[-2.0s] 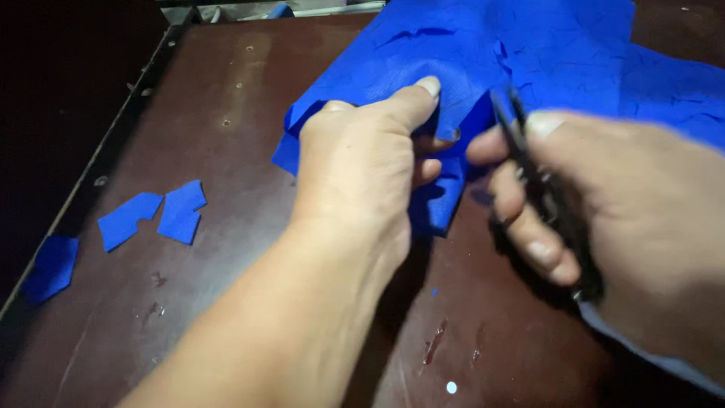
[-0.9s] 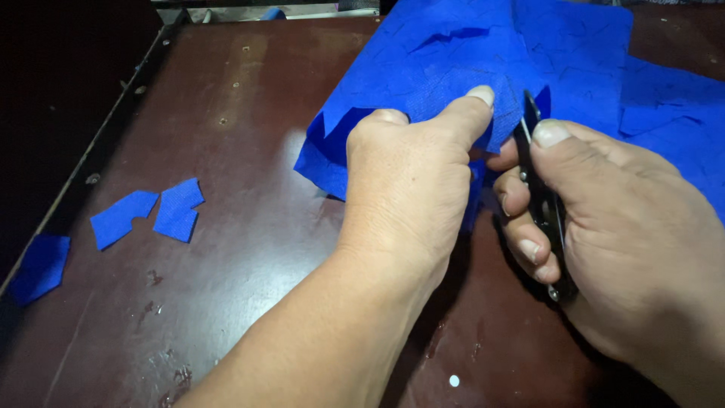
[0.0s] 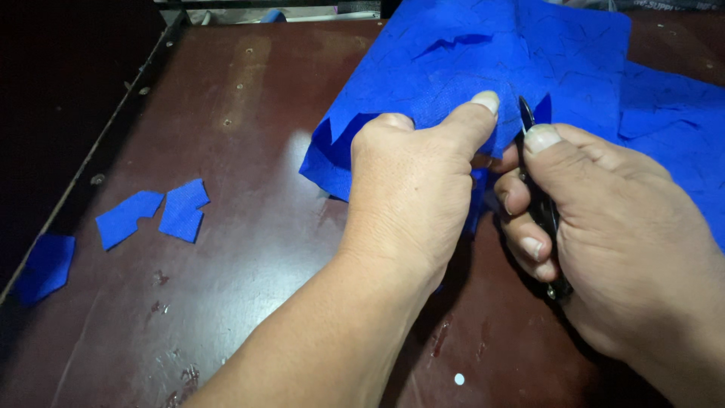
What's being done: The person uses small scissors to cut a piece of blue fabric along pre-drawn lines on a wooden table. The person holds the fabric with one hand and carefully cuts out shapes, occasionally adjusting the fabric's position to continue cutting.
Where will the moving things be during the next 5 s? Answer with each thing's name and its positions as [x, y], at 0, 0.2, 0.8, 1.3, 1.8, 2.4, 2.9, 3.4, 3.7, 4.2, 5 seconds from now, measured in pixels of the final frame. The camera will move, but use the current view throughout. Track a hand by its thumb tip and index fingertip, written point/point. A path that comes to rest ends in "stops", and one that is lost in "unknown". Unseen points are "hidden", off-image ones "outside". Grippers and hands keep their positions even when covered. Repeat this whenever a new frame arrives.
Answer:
small black thread snips: [539, 195] [539, 197] [541, 197] [537, 192] [549, 208] [587, 152] [565, 144] [559, 146] [559, 147] [557, 150] [546, 141]
large blue fabric sheet: [515, 91] [515, 92] [514, 94] [511, 87] [509, 89] [493, 93] [493, 90] [494, 90] [493, 91] [493, 94] [494, 83]
left hand: [489, 97]/[449, 137] [490, 96]/[450, 139] [492, 101]/[438, 146] [494, 105]/[459, 153] [486, 103]/[440, 143] [467, 116]/[436, 127] [470, 143]/[457, 155] [466, 138]/[447, 153] [468, 138]/[437, 159] [447, 106]/[456, 152] [455, 106]/[447, 160]
right hand: [535, 130]/[503, 162] [531, 131]/[502, 165] [529, 132]/[508, 167] [527, 119]/[515, 160] [540, 144]/[494, 180] [535, 113]/[511, 170] [512, 102]/[498, 160] [506, 107]/[501, 158] [507, 110]/[502, 158] [504, 110]/[499, 159] [485, 93]/[522, 157]

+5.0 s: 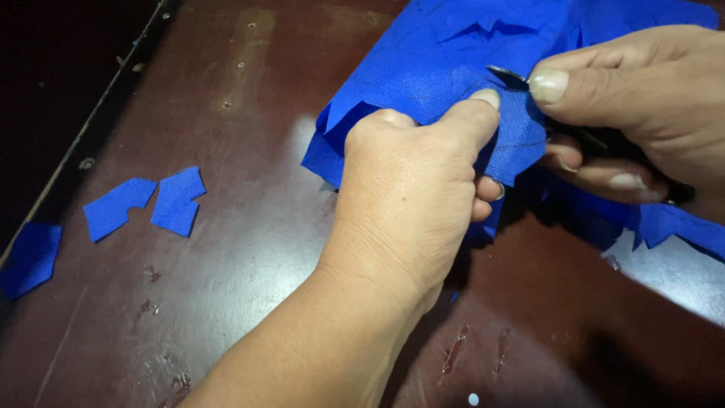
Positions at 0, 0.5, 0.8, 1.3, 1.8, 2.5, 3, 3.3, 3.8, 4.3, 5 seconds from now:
small black thread snips: [591, 136] [582, 142] [614, 159] [573, 78] [559, 95] [577, 90] [536, 107] [526, 96] [522, 96] [514, 97] [504, 104]
large blue fabric sheet: [542, 66] [539, 69] [547, 85] [529, 106] [528, 137] [543, 162] [513, 168] [515, 164] [526, 170] [518, 169] [526, 169]
left hand: [489, 92]/[477, 157] [498, 99]/[488, 155] [503, 132]/[485, 162] [459, 98]/[439, 124] [425, 101]/[442, 97] [431, 108]/[402, 104] [400, 115]/[398, 110] [425, 129]/[413, 110] [438, 141]/[430, 112] [432, 142]/[424, 118] [435, 145]/[426, 124]
right hand: [522, 78]/[560, 153] [507, 84]/[556, 152] [580, 116]/[531, 178] [532, 47]/[483, 91] [549, 46]/[525, 84] [520, 30]/[487, 75] [478, 93]/[469, 155] [470, 75]/[466, 142] [471, 91]/[477, 151] [459, 98]/[480, 151] [452, 107]/[497, 143]

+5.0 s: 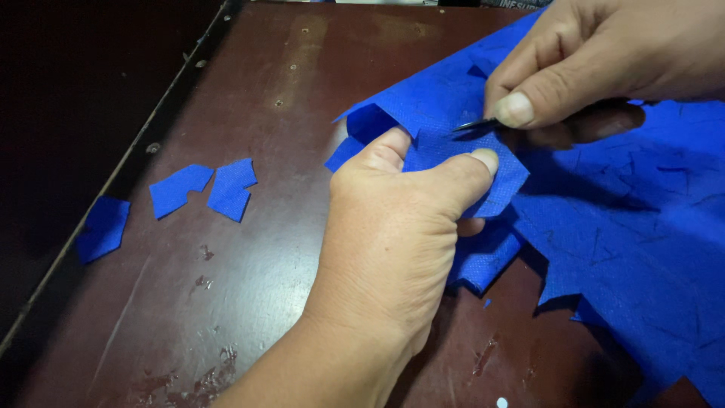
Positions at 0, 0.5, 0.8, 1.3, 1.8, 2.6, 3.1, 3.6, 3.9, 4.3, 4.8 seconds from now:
small black thread snips: [555, 120] [546, 131] [540, 131] [539, 130] [536, 134] [560, 127] [538, 133] [580, 123] [560, 108] [588, 119] [588, 106]
large blue fabric sheet: [575, 184] [578, 190] [579, 189] [582, 191] [588, 193] [598, 193] [604, 200] [592, 209] stops
small blue fabric cutout: hidden hidden hidden hidden hidden hidden [503, 198] [500, 181] [449, 139] [479, 98] [493, 114]
left hand: [491, 154]/[481, 134] [494, 158]/[484, 136] [493, 165]/[481, 149] [502, 161]/[479, 126] [514, 164]/[475, 131] [517, 166]/[473, 130] [528, 172]/[470, 145] [524, 156]/[409, 102] [461, 97]/[381, 9] [480, 111]/[419, 36] [497, 134]/[464, 34]
right hand: [502, 119]/[543, 157] [485, 129]/[545, 159] [472, 133]/[540, 155] [465, 137]/[533, 164] [470, 137]/[529, 167] [483, 137]/[542, 174] [463, 140]/[533, 172] [560, 59]/[521, 105] [556, 57]/[519, 100] [570, 47]/[525, 88] [527, 113]/[540, 95]

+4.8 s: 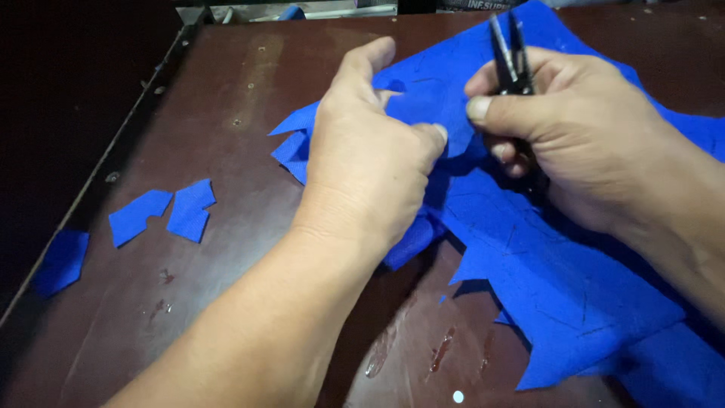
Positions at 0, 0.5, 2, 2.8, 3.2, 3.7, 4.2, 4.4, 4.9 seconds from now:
small black thread snips: [519, 100] [546, 94] [538, 103] [534, 103] [542, 99] [551, 108] [544, 114] [542, 115] [535, 109]
small blue fabric cutout: [433, 116] [456, 93] [439, 91] [451, 91] [461, 107] [464, 96] [450, 90] [447, 89] [446, 83]
left hand: [435, 134]/[396, 41] [451, 99]/[446, 92] [431, 131]/[431, 75] [431, 123]/[440, 91] [428, 119]/[437, 85] [428, 64]/[437, 105] [432, 103]/[430, 101] [429, 105]/[427, 88] [427, 100]/[421, 91]
right hand: [465, 111]/[475, 93] [487, 89]/[506, 72] [543, 44]/[485, 70] [482, 106]/[485, 76] [488, 103]/[491, 68] [493, 85]/[510, 63] [517, 59]/[493, 73] [510, 71]/[489, 76] [485, 99]/[476, 88]

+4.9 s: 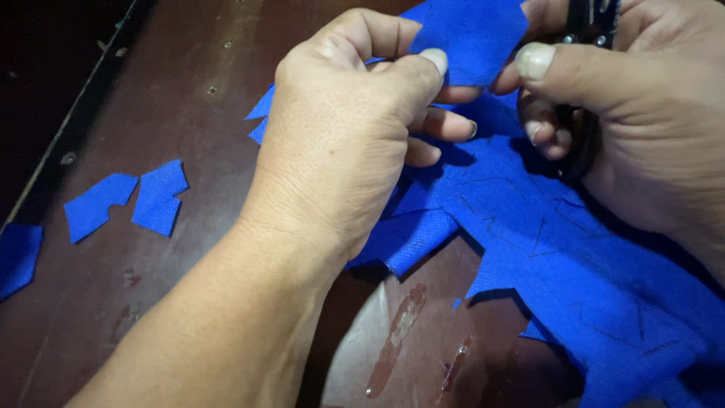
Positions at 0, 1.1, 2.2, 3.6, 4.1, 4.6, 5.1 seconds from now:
small black thread snips: [585, 70] [587, 66] [572, 70] [574, 72] [576, 68] [601, 61] [572, 73]
small blue fabric cutout: [467, 36] [455, 47] [450, 49] [449, 48] [496, 141] [475, 61] [441, 32]
left hand: [441, 60]/[432, 48] [437, 83]/[440, 47] [444, 84]/[436, 47] [434, 84]/[438, 47] [472, 131]/[482, 51] [475, 64]/[447, 95] [435, 80]/[425, 56]
right hand: [518, 58]/[504, 43] [520, 65]/[502, 39] outside/[508, 19] outside/[508, 25] [497, 82]/[491, 48] [524, 50]/[544, 42] outside/[494, 35]

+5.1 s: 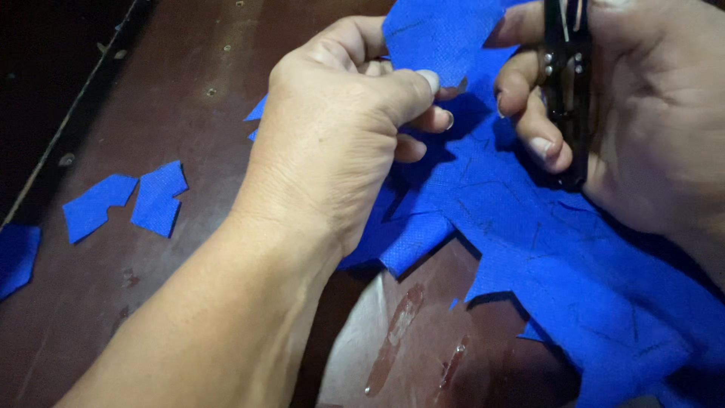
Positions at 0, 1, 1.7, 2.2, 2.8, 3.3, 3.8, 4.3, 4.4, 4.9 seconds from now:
small black thread snips: [566, 77] [553, 82] [546, 88] [546, 88] [547, 88] [608, 80] [539, 147] [541, 144] [542, 144] [535, 133]
small blue fabric cutout: [439, 36] [425, 31] [425, 34] [424, 32] [434, 34] [426, 40] [424, 43] [426, 27] [428, 27] [413, 26]
left hand: [434, 83]/[424, 60] [382, 10]/[398, 36] [400, 19]/[395, 35] [425, 55]/[398, 46] [434, 63]/[409, 45] [424, 42]/[407, 49] [418, 61]/[418, 41] [420, 50]/[407, 42] [420, 51]/[403, 42] [419, 54]/[393, 42]
right hand: outside/[491, 40] [552, 17]/[503, 45] [543, 17]/[487, 49] [544, 17]/[489, 50] [543, 23]/[491, 52] outside/[523, 37] [504, 92]/[467, 131] [509, 89]/[467, 132] [509, 91]/[464, 132] [514, 71]/[462, 94]

